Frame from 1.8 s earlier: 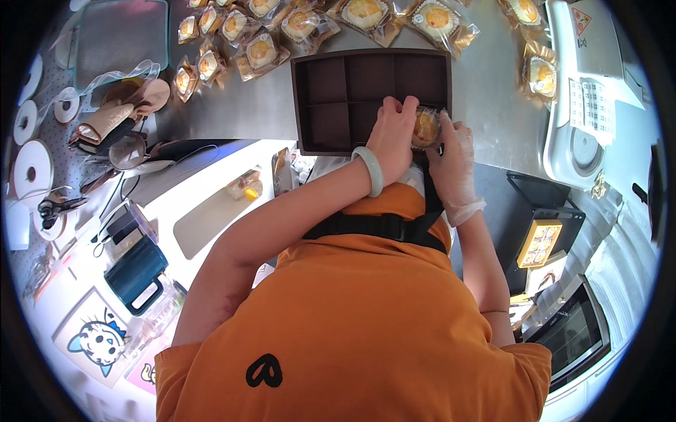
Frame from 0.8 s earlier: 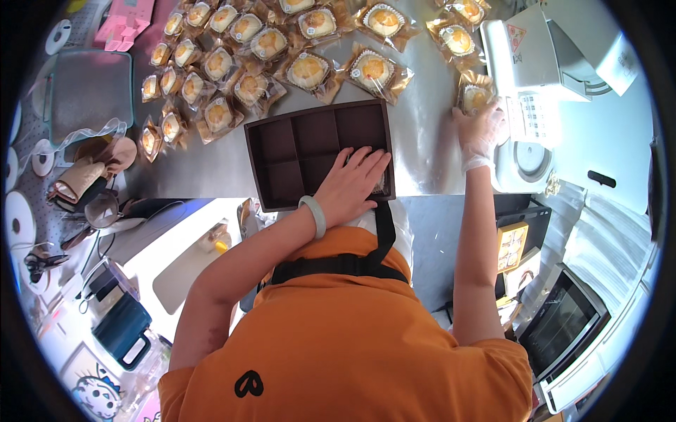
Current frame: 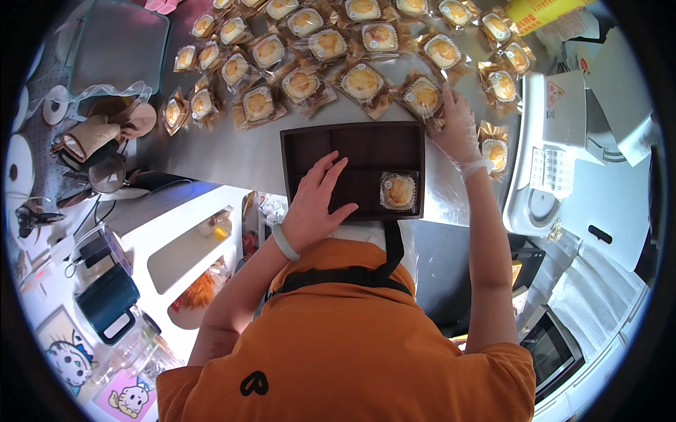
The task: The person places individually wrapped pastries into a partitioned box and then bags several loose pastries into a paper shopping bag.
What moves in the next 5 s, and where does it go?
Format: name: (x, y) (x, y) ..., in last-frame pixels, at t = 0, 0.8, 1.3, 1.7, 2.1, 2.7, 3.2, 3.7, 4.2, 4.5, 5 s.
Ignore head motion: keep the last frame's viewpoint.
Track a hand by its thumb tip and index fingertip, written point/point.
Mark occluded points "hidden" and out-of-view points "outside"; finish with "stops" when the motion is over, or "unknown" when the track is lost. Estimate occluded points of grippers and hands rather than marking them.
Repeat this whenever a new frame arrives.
wrapped golden pastry: (424, 97) (389, 163) (353, 162) (348, 169) (341, 155) (354, 146) (356, 145) (359, 143) stops
left hand: (352, 207)/(346, 160) (364, 133)/(386, 135) (328, 150)/(339, 138) (328, 158)/(323, 141) (319, 146)/(324, 136) (330, 140)/(336, 127) (345, 168)/(345, 133) (343, 163)/(341, 127) (347, 157)/(344, 129) (345, 161)/(340, 137) (342, 156)/(337, 126)
right hand: (430, 128)/(447, 83) (415, 193)/(435, 133) (372, 172)/(395, 144) (364, 167)/(376, 149) (345, 179)/(363, 139) (366, 168)/(377, 140) (366, 169)/(370, 141) (370, 167)/(383, 138) (372, 161)/(386, 143) (375, 162)/(386, 144) (377, 158)/(384, 134)

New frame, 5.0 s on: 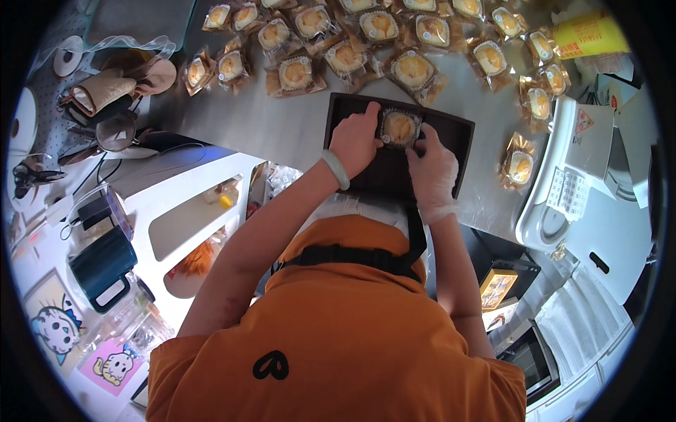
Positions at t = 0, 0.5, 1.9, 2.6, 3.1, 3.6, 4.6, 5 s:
wrapped golden pastry: (412, 70) (412, 70) (407, 168) (424, 168) (444, 146) (423, 157) (389, 172) (391, 171)
left hand: (376, 141)/(376, 110) (386, 148)/(387, 110) (379, 133)/(388, 140) (407, 150)/(409, 154) (425, 132)/(424, 127) (404, 162)/(403, 138) (377, 195)/(374, 153) (377, 192)/(373, 153)
right hand: (412, 149)/(423, 127) (440, 81)/(455, 76) (437, 172)/(437, 146) (420, 209)/(442, 164) (452, 174)/(466, 137) (434, 183)/(450, 139) (401, 193)/(416, 158) (402, 193)/(417, 158)

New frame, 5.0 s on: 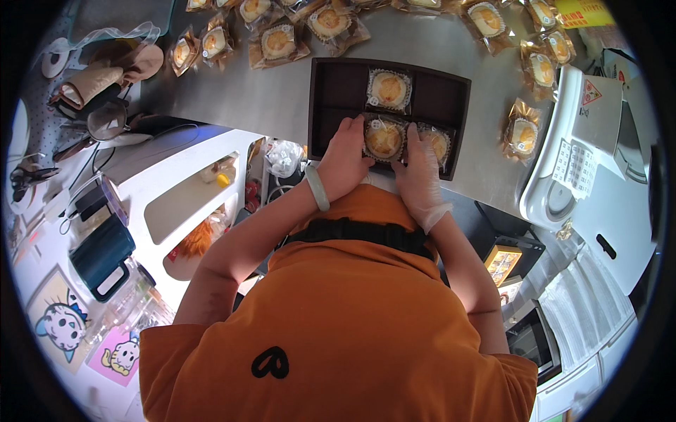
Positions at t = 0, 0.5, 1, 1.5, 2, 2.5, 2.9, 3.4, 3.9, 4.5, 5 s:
wrapped golden pastry: (423, 3) (423, 3) (423, 3) (423, 3) (423, 3) (423, 3) (423, 3) (420, 0) (443, 47) (405, 101) (412, 127)
left hand: (369, 161)/(364, 120) (364, 160)/(368, 118) (361, 159)/(370, 122) (359, 153)/(365, 123) (367, 109)/(374, 72) (366, 105)/(374, 74) (371, 110)/(370, 73) (353, 128)/(345, 94) (379, 54)/(379, 44) (357, 67)/(379, 89) (377, 94)/(372, 113)
right hand: (397, 161)/(412, 124) (405, 163)/(412, 124) (406, 158)/(410, 122) (403, 154)/(404, 127) (407, 119)/(421, 91) (408, 119)/(417, 95) (443, 54)/(446, 52) outside (494, 48)/(502, 27) (444, 102)/(441, 80) (454, 142)/(457, 113)

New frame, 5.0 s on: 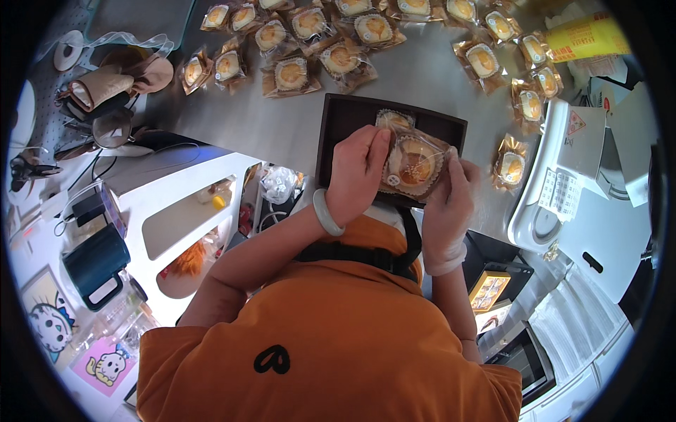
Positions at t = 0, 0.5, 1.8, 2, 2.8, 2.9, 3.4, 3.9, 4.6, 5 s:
wrapped golden pastry: (414, 164) (425, 165) (418, 146) (426, 144) (414, 148) (366, 163) (348, 173) (349, 178) (348, 170) (433, 142)
left hand: (386, 133)/(379, 150) (405, 134)/(405, 127) (391, 129)/(387, 103) (399, 129)/(403, 113) (388, 135)/(385, 117) (340, 152)/(338, 137) (320, 165)/(318, 155) (323, 169)/(326, 159) (322, 165)/(326, 151) (409, 137)/(412, 121)
right hand: (450, 176)/(454, 151) (451, 177)/(455, 157) (441, 162)/(445, 135) (446, 162)/(450, 137) (437, 159)/(440, 140) (393, 173)/(396, 152) (366, 182)/(368, 165) (370, 187)/(373, 169) (368, 182)/(371, 162) (451, 162)/(454, 144)

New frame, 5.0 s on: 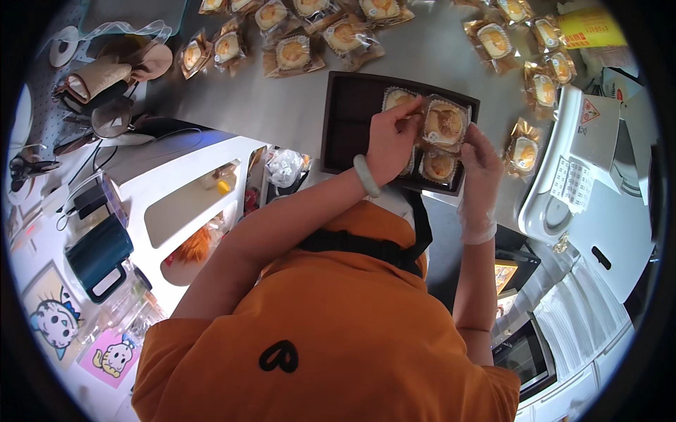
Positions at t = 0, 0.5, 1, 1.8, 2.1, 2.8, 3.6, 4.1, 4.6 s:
dark brown partitioned box: (399, 131) (399, 131) (399, 131) (404, 127) (406, 120) stops
wrapped golden pastry: (444, 123) (453, 119) (457, 120) (455, 107) (457, 100) (458, 96) (454, 97) stops
left hand: (418, 117)/(421, 101) (429, 113)/(436, 103) (436, 134)/(443, 113) (432, 124)/(440, 85) (438, 118)/(445, 80) (434, 112)/(452, 80) (439, 111)/(437, 79) (368, 101)/(359, 71) (308, 144)/(294, 120)
right hand: (462, 145)/(466, 127) (474, 137)/(475, 123) (478, 135)/(479, 119) (472, 135)/(476, 110) (477, 122)/(478, 103) (471, 115)/(475, 106) (483, 101)/(489, 95) (468, 29)/(492, 8) (427, 9)/outside

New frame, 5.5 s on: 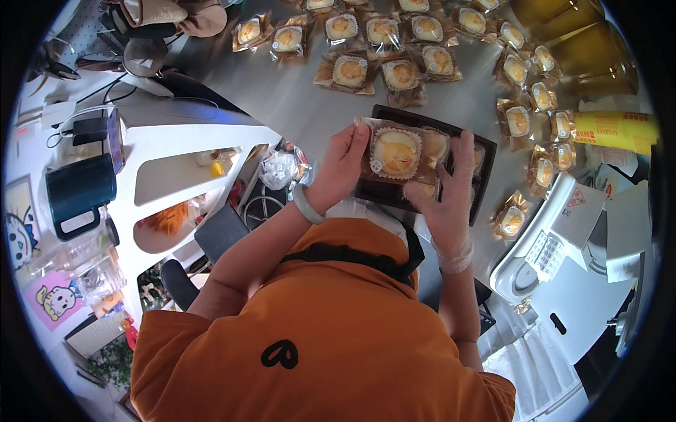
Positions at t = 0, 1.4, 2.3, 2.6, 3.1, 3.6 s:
wrapped golden pastry: (395, 154) (387, 180) (388, 178) (388, 178) (386, 176) (383, 176)
left hand: (366, 128)/(376, 139) (370, 196)/(369, 175) (370, 184)/(373, 172) (368, 179)/(372, 169) (363, 175)/(365, 165) (338, 96)/(326, 80)
right hand: (415, 176)/(456, 134) (412, 180)/(408, 168) (406, 184)/(407, 169) (403, 183)/(405, 169) (405, 193)/(404, 161) (407, 180)/(413, 147)

